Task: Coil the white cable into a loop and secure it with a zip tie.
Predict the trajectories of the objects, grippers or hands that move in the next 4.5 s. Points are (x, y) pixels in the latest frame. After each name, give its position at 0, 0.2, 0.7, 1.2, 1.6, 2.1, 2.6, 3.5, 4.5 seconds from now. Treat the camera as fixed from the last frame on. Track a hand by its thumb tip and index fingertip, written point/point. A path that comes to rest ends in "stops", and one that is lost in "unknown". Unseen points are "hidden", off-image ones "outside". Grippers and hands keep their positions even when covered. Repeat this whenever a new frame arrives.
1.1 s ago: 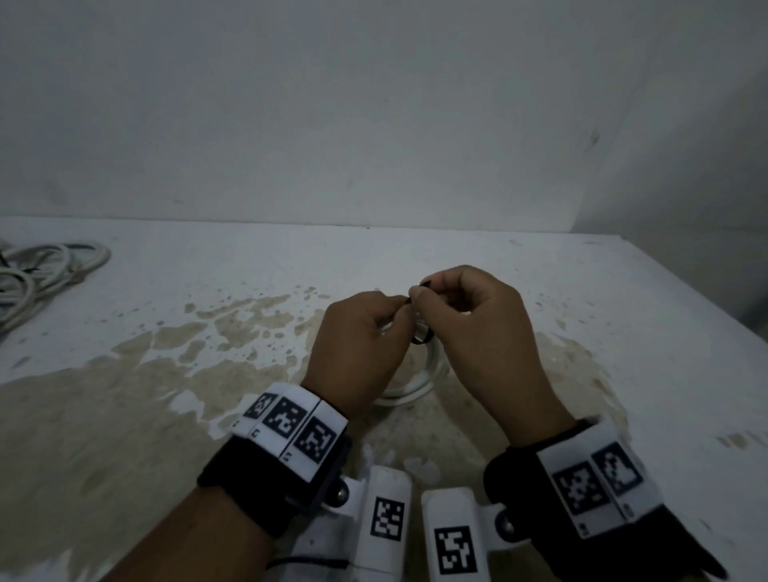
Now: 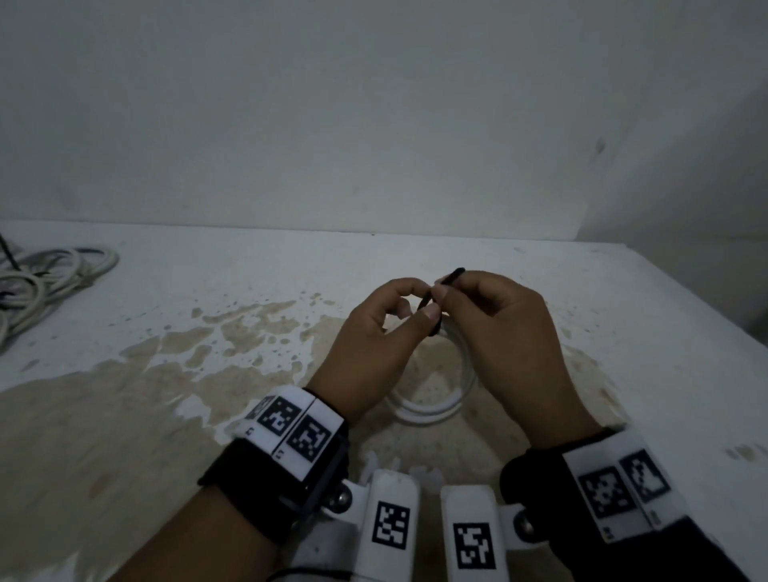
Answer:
coiled white cable with black zip tie: (430, 372) (427, 370) (425, 370) (423, 378) (425, 376) (420, 365) (388, 326) outside outside
left hand: (433, 302)/(436, 293) (428, 307)/(435, 290) (425, 304)/(428, 299) (420, 315)/(425, 314) (417, 313)/(428, 303) (406, 295)/(412, 297) (337, 294)/(349, 279) outside outside
right hand: (440, 287)/(427, 299) (433, 294)/(423, 291) (437, 294)/(426, 296) (424, 309)/(412, 293) (431, 308)/(419, 306) (420, 298)/(423, 269) (418, 297)/(405, 314) outside outside

